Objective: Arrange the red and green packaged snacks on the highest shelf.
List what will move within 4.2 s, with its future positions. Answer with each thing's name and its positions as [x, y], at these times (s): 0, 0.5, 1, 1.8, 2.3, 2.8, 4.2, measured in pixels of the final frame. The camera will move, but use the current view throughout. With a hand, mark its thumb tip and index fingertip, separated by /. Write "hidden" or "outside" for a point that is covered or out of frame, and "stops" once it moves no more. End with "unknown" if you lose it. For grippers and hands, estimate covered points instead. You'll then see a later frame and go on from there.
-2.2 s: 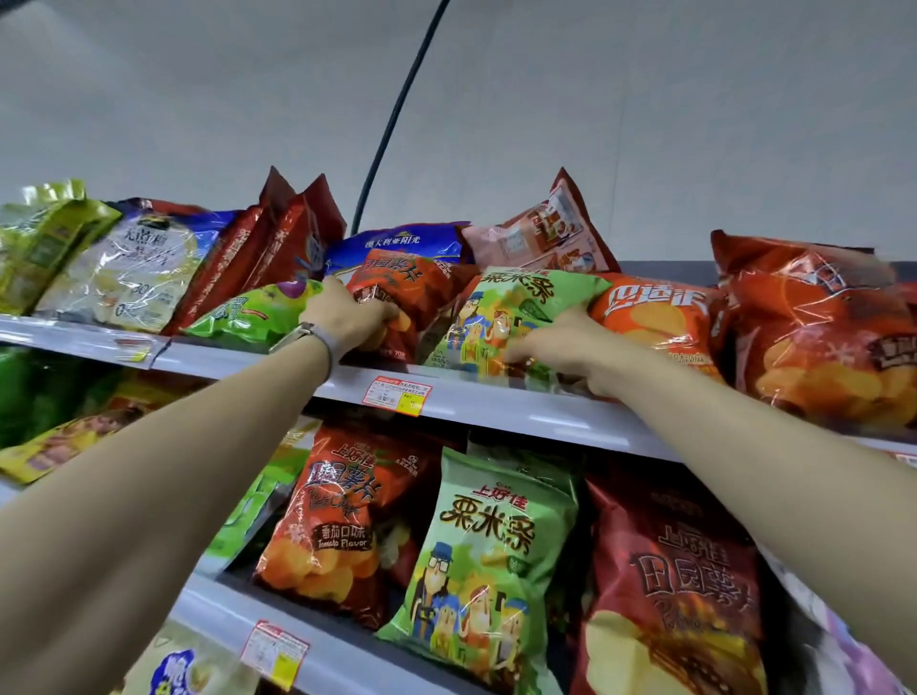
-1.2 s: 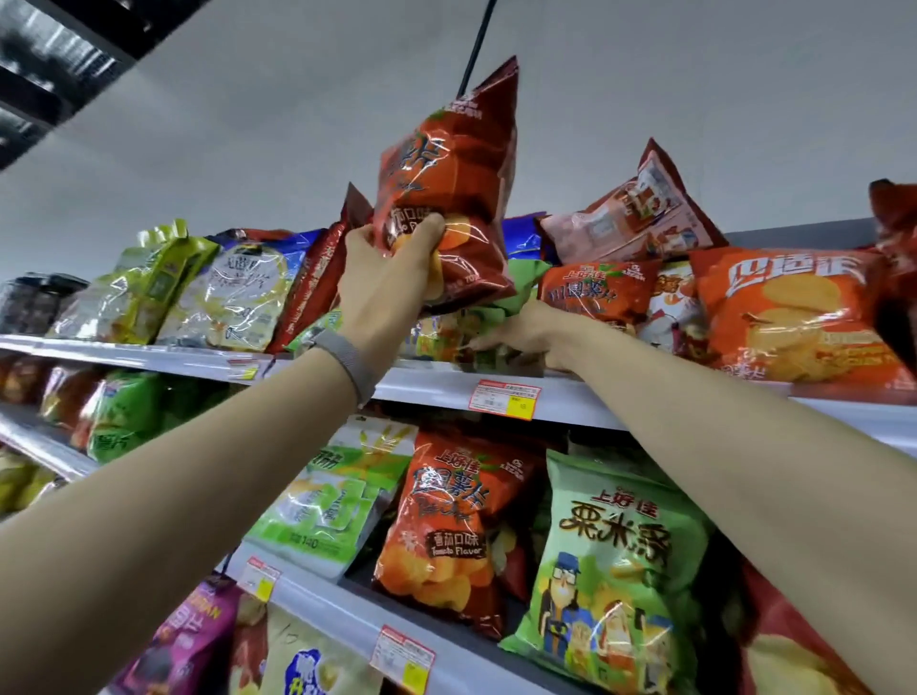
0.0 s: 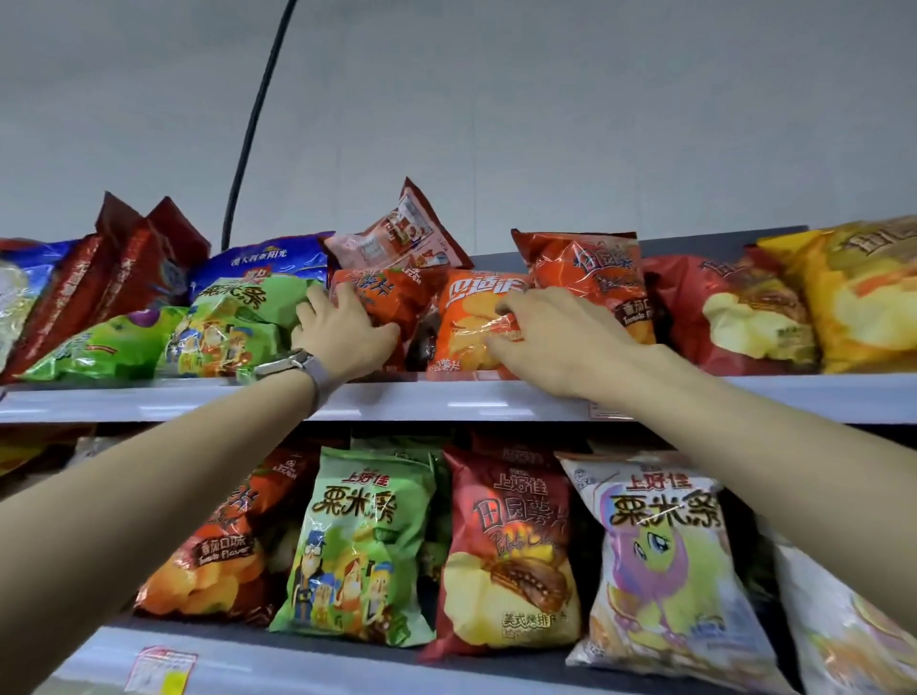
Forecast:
red-orange tomato chips bag: [384, 308] [350, 319] stops
orange wavy chips bag with white lettering: [476, 324] [476, 324] [484, 316] [483, 231] [375, 160] [539, 202] [604, 292]
red-orange tomato chips bag: [590, 287] [590, 287] [584, 295] [731, 156] [491, 302] stops
left hand: [397, 324]/[346, 298] [507, 317]/[443, 303] [514, 311]/[433, 309] [515, 238]/[425, 226] [413, 193]/[311, 173] [569, 222]/[469, 193] [681, 305]/[637, 284]
right hand: [490, 332]/[497, 314] [606, 289]/[636, 282] [576, 320]/[582, 311] [675, 191]/[782, 170] [464, 303]/[546, 277] [561, 344]/[577, 313] [745, 334]/[762, 327]

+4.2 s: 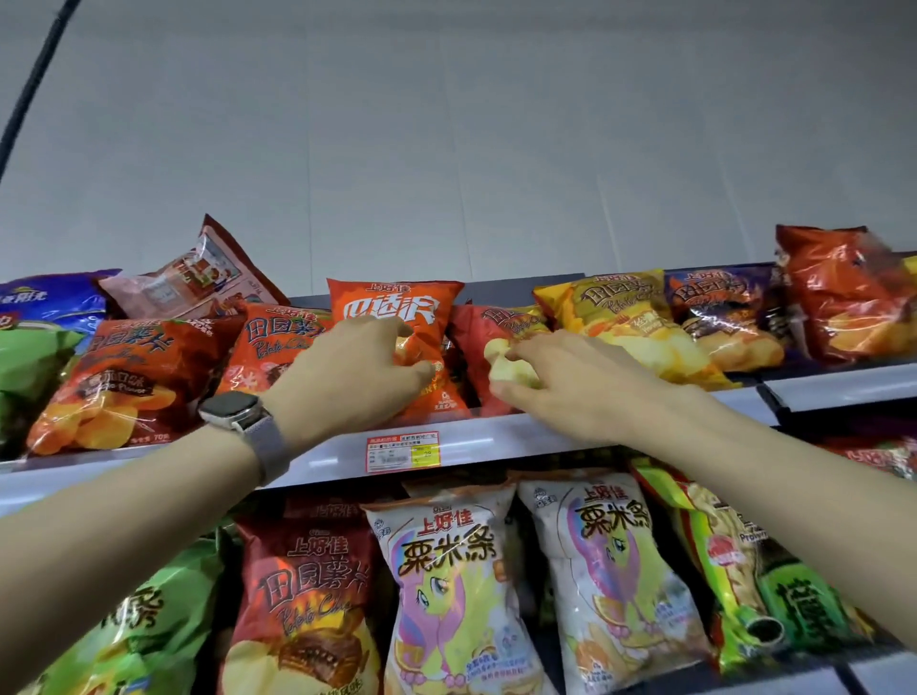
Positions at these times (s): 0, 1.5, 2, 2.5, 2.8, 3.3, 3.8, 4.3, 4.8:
yellow honey butter chips bag: [630, 330] [693, 265] [764, 258] [741, 257] [633, 279] [551, 345] [531, 355] stops
dark red steak chips bag: [502, 351] [522, 349] [540, 341] [539, 289] [526, 270] [497, 261] [506, 268] [595, 285] [618, 333]
left hand: [436, 358]/[412, 336] [548, 349]/[515, 364] [568, 307]/[536, 325] [541, 255]/[528, 279] [526, 241]/[526, 272] [482, 245]/[493, 267] [499, 271]/[494, 275] [623, 275]/[539, 265] [636, 328]/[584, 348]
right hand: [493, 381]/[517, 370] [695, 278]/[729, 255] [770, 274]/[805, 243] [736, 264]/[782, 243] [627, 280]/[681, 264] [536, 328]/[570, 322] [527, 351]/[545, 364] [698, 332]/[688, 310] [694, 369]/[696, 380]

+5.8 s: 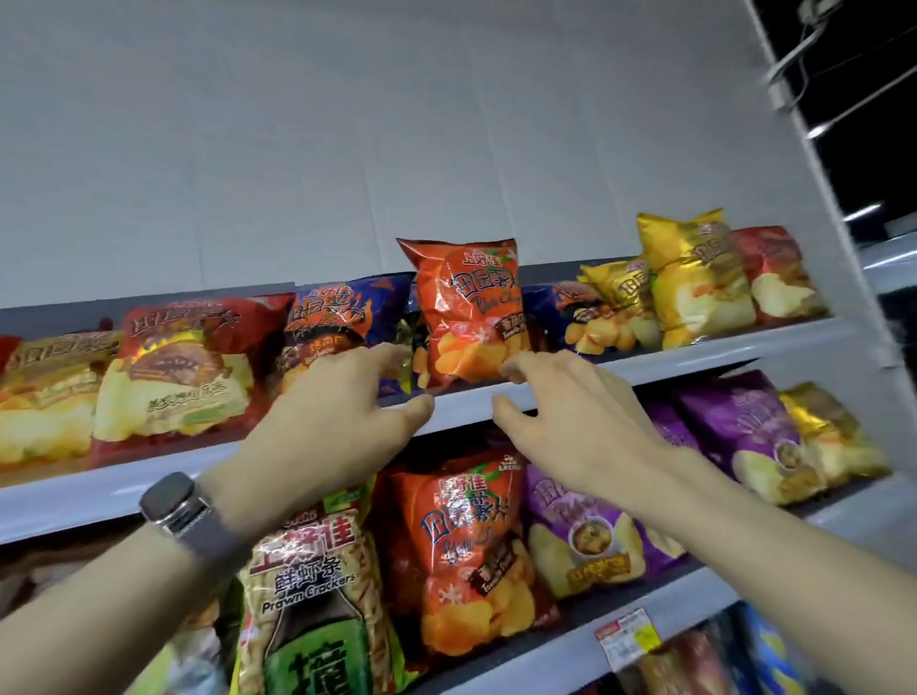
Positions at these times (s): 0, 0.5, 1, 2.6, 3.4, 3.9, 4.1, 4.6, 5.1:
red-orange tomato chips bag: [470, 311] [470, 311] [476, 310] [476, 178] [591, 262] [579, 310] [591, 311] [608, 305] [608, 305]
dark blue barbecue chips bag: [577, 318] [577, 318] [569, 322] [460, 323] [437, 307] stops
left hand: [434, 393]/[420, 357] [496, 372]/[452, 321] [503, 338]/[434, 297] [493, 172]/[419, 133] [611, 253]/[549, 230] [596, 294]/[544, 310] [597, 294]/[569, 311] [644, 321]/[616, 316] [753, 311]/[708, 298]
right hand: [497, 395]/[511, 384] [592, 383]/[599, 354] [594, 337]/[605, 317] [448, 343]/[518, 272] [615, 347]/[611, 356] [634, 336]/[628, 342] [625, 340]/[627, 356] [654, 337]/[642, 332] [789, 311]/[768, 298]

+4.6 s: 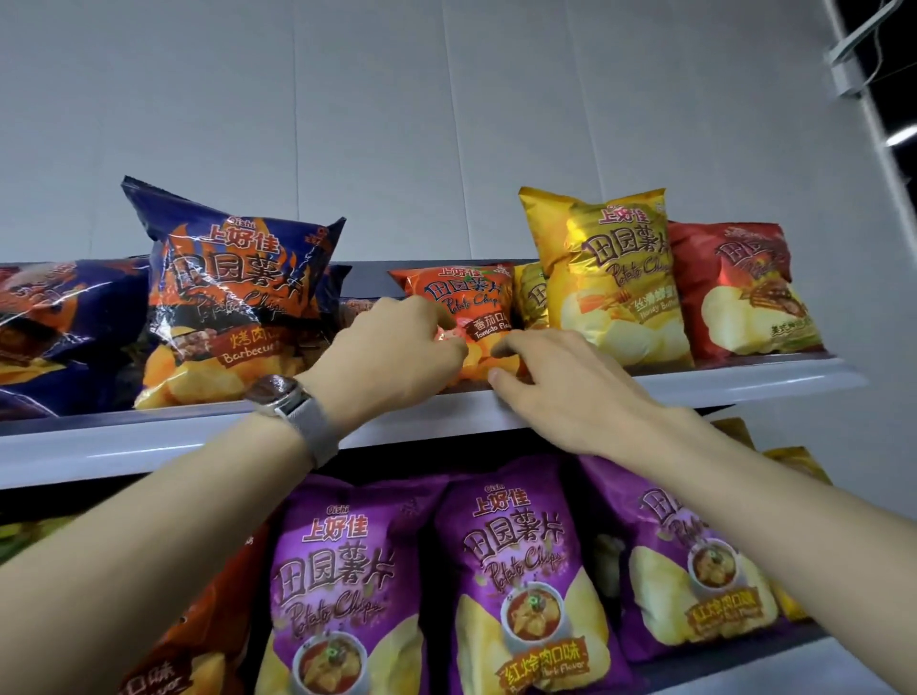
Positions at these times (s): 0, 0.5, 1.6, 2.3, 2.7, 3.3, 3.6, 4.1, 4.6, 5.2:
yellow honey butter chips bag: [605, 279] [605, 279] [625, 262] [559, 149] [633, 189] [848, 191] [781, 271] [782, 281] [788, 283] [790, 280]
dark red steak chips bag: [742, 289] [742, 289] [734, 279] [596, 295] [602, 319] [564, 298] [564, 298] [564, 298] [603, 296] [669, 296]
left hand: [456, 339]/[457, 328] [639, 337]/[586, 311] [680, 255]/[569, 267] [579, 166]/[512, 169] [643, 209]/[567, 200] [873, 213]/[764, 199] [814, 275]/[720, 272] [752, 263]/[720, 219] [687, 314]/[611, 247] [782, 434]/[745, 364]
right hand: [493, 365]/[495, 355] [701, 343]/[681, 318] [755, 311]/[767, 275] [608, 315]/[655, 261] [641, 325]/[664, 277] [865, 255]/[821, 253] [797, 308]/[777, 300] [814, 294]/[798, 273] [782, 295]/[797, 243] [857, 399]/[842, 347]

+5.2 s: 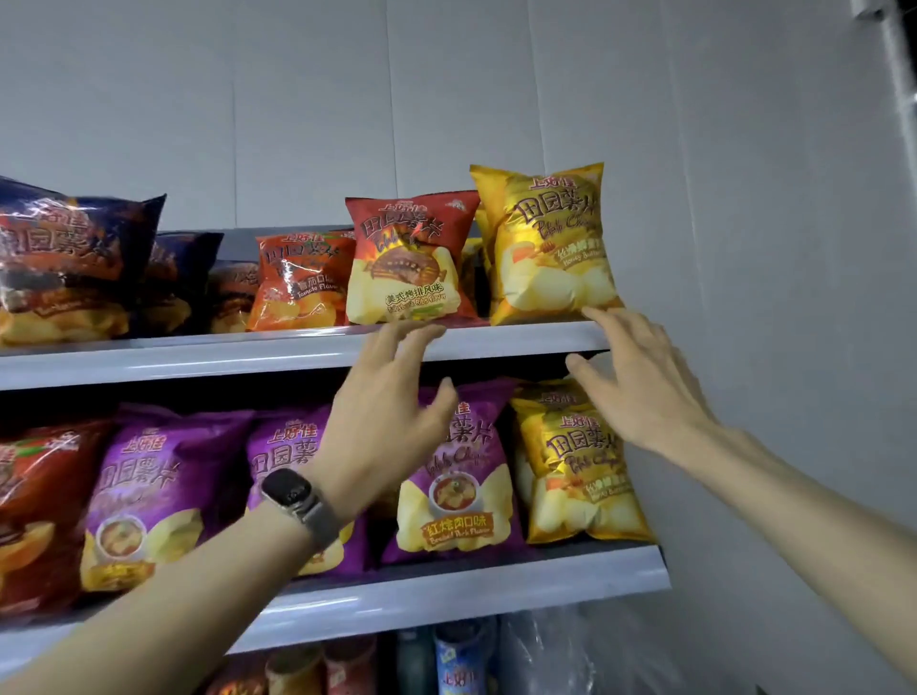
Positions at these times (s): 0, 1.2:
left hand: [449, 380]/[440, 320] [471, 545]/[437, 460]
right hand: [574, 354]/[589, 307] [562, 519]/[588, 458]

